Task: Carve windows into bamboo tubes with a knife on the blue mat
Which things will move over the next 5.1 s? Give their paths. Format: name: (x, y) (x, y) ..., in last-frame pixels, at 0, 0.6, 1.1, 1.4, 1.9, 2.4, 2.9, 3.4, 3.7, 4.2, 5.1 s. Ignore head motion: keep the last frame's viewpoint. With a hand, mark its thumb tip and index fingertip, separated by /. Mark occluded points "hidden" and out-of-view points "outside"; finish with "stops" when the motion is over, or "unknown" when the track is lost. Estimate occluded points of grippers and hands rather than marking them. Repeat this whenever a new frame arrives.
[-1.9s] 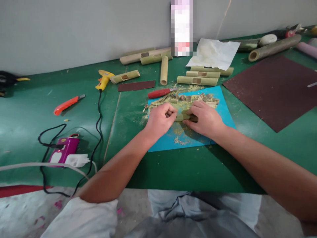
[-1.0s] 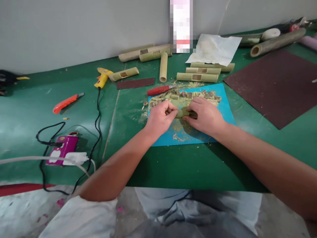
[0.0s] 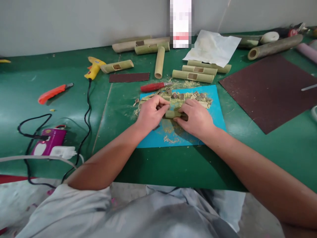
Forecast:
left hand: (159, 107)/(160, 107) (157, 110)/(161, 108) (161, 103)/(165, 101) (171, 76)/(176, 73) (157, 99)/(160, 99) (157, 118)/(158, 115) (157, 117)/(158, 116) (158, 118)/(160, 118) (157, 117)/(160, 119) stops

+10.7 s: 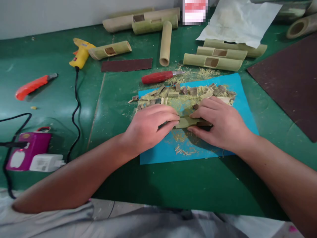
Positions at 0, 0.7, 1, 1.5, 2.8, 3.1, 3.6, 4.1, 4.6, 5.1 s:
left hand: (170, 121)/(171, 122) (169, 124)/(169, 124) (169, 124)/(169, 124) (169, 124)/(171, 126) (168, 125)/(171, 126) (169, 127)/(172, 128) (172, 124)/(173, 126) (172, 125)/(173, 128) (175, 124)/(175, 127) (172, 127)/(173, 129)

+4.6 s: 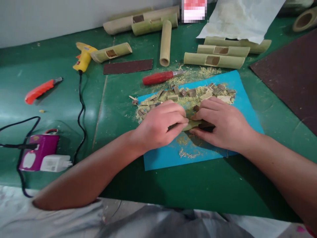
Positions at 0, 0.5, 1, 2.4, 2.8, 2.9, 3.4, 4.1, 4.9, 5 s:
right hand: (182, 128)/(187, 125) (181, 128)/(186, 125) (181, 127)/(186, 127) (188, 131)/(182, 129) (181, 131)/(185, 130) stops

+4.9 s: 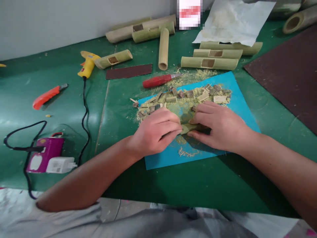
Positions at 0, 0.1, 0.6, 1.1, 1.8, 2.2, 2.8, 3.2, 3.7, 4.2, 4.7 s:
left hand: (173, 129)/(175, 130) (173, 129)/(175, 131) (173, 132)/(175, 133) (174, 133)/(175, 131) (166, 116)/(168, 115) (168, 116)/(169, 113) (166, 115)/(168, 111) (173, 119)/(176, 118) (174, 119)/(175, 120) (168, 117)/(171, 114) (170, 117)/(173, 116)
right hand: (180, 130)/(186, 130) (180, 129)/(186, 130) (180, 129)/(186, 130) (194, 127)/(193, 121) (189, 129)/(193, 131) (183, 130)/(190, 130) stops

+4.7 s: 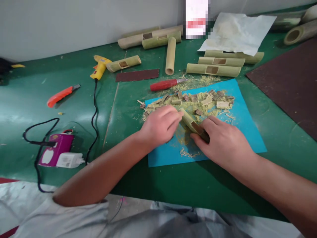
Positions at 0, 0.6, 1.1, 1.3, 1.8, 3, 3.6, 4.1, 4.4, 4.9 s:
right hand: (187, 132)/(193, 135) (186, 132)/(192, 134) (186, 132)/(192, 134) (186, 132)/(192, 134) (186, 134)/(191, 134) (186, 133)/(192, 135) (186, 133)/(192, 135) (189, 135)/(196, 136) (193, 133)/(199, 139) (193, 133)/(199, 139)

